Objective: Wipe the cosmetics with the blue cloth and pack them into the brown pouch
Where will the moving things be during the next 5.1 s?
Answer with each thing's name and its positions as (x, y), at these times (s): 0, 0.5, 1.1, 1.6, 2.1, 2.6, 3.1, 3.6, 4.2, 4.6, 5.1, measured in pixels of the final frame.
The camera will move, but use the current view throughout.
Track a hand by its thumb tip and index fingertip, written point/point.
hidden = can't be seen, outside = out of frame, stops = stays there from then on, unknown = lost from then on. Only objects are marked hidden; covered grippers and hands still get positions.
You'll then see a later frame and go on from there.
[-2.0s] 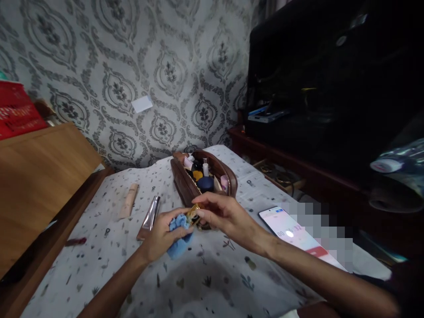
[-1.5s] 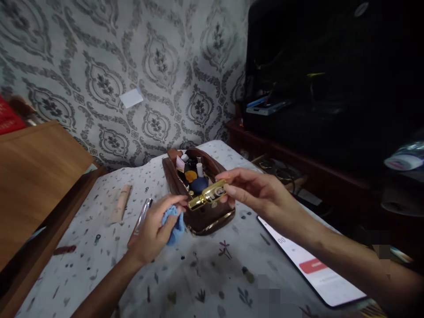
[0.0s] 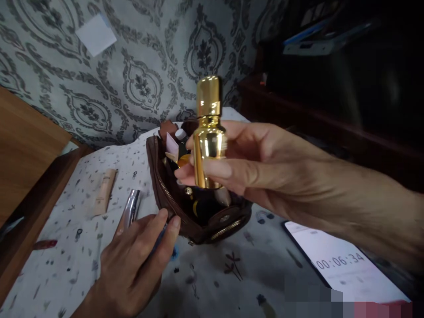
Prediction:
blue cloth: (173, 251) (175, 252) (175, 253) (176, 251) (176, 250) (175, 252) (157, 270) (120, 237) (73, 248) (48, 254) (109, 272)
gold bottle: (209, 137) (181, 175) hidden hidden (185, 198) (185, 198) hidden hidden hidden hidden hidden
red lip gloss: (45, 244) (45, 244) (45, 244) (45, 244) (45, 244) (45, 244) (45, 244) (45, 244) (49, 239) (51, 236) (72, 240)
left hand: (151, 245)/(178, 224) (154, 247)/(180, 227) (157, 247)/(181, 225) (156, 247)/(179, 225) (155, 245)/(179, 223) (159, 247)/(179, 223) (155, 265)/(177, 238) (111, 235)/(120, 217) (41, 250)/(53, 235) (48, 248)/(57, 240) (107, 256)/(113, 234)
right hand: (194, 165)/(187, 159) (184, 193)/(178, 192) (191, 199)/(186, 207) (188, 204)/(183, 215) (194, 196)/(187, 205) (195, 180)/(214, 195) (184, 200)/(207, 222) (134, 295)/(161, 316) (109, 267)/(112, 259) (104, 270)/(117, 257) (92, 290)/(108, 256)

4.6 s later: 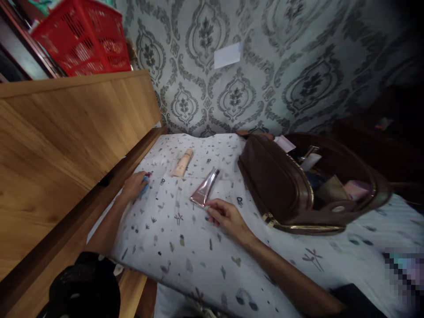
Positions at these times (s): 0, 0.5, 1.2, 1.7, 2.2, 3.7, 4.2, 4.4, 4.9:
blue cloth: (144, 184) (212, 209) (210, 209) (202, 205) (204, 205) (210, 212) (214, 224) (209, 218) (249, 224)
red lip gloss: (146, 174) (168, 181) (219, 199) (215, 207) (217, 212) (230, 198) (228, 209) (241, 210) (294, 214)
left hand: (147, 180)/(149, 178) (218, 198)/(217, 188) (218, 201)/(217, 188) (211, 190)/(211, 194) (210, 190)/(206, 200) (219, 210)/(220, 193) (220, 210)/(222, 200) (216, 200)/(217, 200) (259, 200)/(260, 203)
right hand: (205, 208)/(204, 207) (218, 209)/(210, 200) (221, 211)/(214, 208) (217, 211)/(214, 207) (217, 212)/(213, 215) (227, 202)/(226, 195) (227, 202)/(220, 190) (216, 219)/(212, 192) (291, 224)/(280, 200)

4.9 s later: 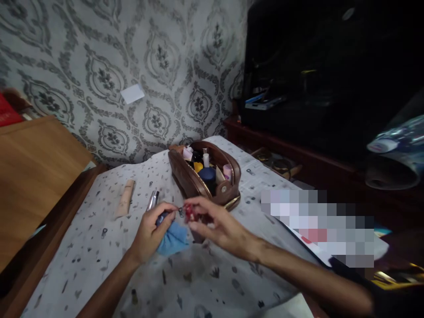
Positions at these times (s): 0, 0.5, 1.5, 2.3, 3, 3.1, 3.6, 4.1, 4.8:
blue cloth: (172, 238) (197, 199) (181, 188) (192, 196) (152, 214) (141, 217) (154, 216) (182, 187) (183, 188)
red lip gloss: (190, 213) (238, 147) (196, 164) (197, 171) hidden hidden hidden hidden hidden
left hand: (173, 211)/(177, 213) (184, 188)/(204, 182) (190, 195)/(203, 186) (191, 198)/(203, 184) (144, 203)/(151, 197) (135, 200)/(139, 197) (155, 212)/(152, 203) (193, 166)/(192, 160) (189, 165)/(193, 166)
right hand: (189, 223)/(182, 205) (231, 155)/(231, 147) (198, 167)/(194, 168) (201, 157)/(197, 162) (189, 154)/(185, 159) (186, 162)/(183, 168) (183, 168)/(179, 173) (187, 151)/(187, 154) (196, 137)/(191, 140)

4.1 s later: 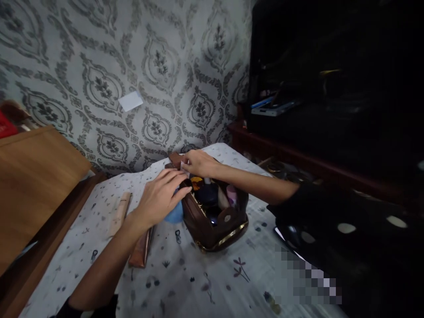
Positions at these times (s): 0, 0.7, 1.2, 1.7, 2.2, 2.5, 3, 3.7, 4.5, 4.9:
blue cloth: (174, 213) (176, 214) (174, 214) (175, 215) (174, 215) (170, 210) (148, 237) (143, 240) (120, 236) (119, 257)
metallic rose-gold tube: (141, 246) (141, 246) (141, 246) (141, 246) (141, 246) (141, 246) (141, 246) (136, 240) (134, 270) (134, 295)
flat pale pink tube: (184, 166) (186, 162) (187, 169) (187, 181) (187, 185) hidden hidden hidden hidden hidden
left hand: (188, 187)/(187, 179) (184, 186)/(189, 184) (184, 186)/(188, 184) (183, 186)/(188, 184) (183, 186)/(188, 185) (167, 185)/(170, 178) (146, 233)/(141, 221) (144, 237)/(140, 226) (109, 233)/(116, 220) (120, 234)/(126, 239)
right hand: (183, 166)/(183, 169) (193, 151)/(188, 154) (193, 166)/(189, 166) (192, 181)/(191, 185) (195, 183)/(191, 188) (200, 177)/(193, 184) (177, 253)/(167, 261) unknown

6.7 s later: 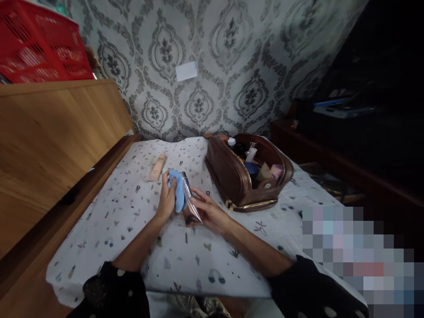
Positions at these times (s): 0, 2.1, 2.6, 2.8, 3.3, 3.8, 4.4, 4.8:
blue cloth: (177, 189) hidden (176, 191) (177, 190) (180, 189) (182, 187) (197, 208) (183, 190)
metallic rose-gold tube: (190, 201) (190, 211) (191, 213) (191, 207) (195, 208) (193, 204) (202, 190) (200, 201)
right hand: (191, 198)/(186, 187) (186, 209)/(186, 201) (188, 211)/(186, 199) (190, 206)/(186, 198) (192, 199)/(189, 199) (194, 196)/(191, 194) (203, 183)/(203, 183) (200, 185)/(199, 190)

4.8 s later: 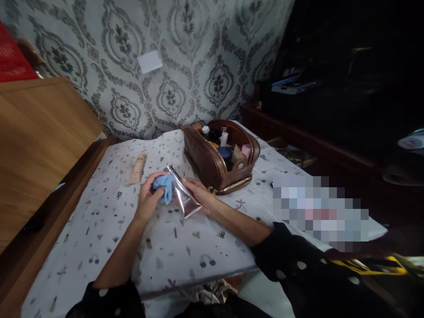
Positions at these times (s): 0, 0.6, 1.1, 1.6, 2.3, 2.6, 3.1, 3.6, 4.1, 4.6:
blue cloth: (164, 187) (163, 185) (185, 213) (165, 185) (163, 186) (162, 191) (163, 192) (180, 196) (221, 199) (218, 194)
metallic rose-gold tube: (184, 193) (182, 196) (191, 184) (187, 196) (186, 210) (190, 217) (190, 218) (206, 185) (254, 148) (215, 126)
left hand: (164, 187)/(166, 176) (166, 185)/(166, 177) (187, 212)/(193, 207) (168, 183)/(165, 178) (161, 180)/(166, 178) (167, 185)/(166, 188) (167, 185)/(168, 186) (181, 190)/(179, 181) (226, 187)/(216, 180) (224, 188)/(221, 192)
right hand: (180, 178)/(180, 183) (180, 180)/(179, 182) (188, 167)/(186, 178) (179, 178)/(177, 188) (174, 185)/(171, 199) (171, 197)/(171, 207) (170, 199)/(171, 207) (194, 176)/(202, 178) (253, 154)/(243, 151) (215, 141)/(219, 135)

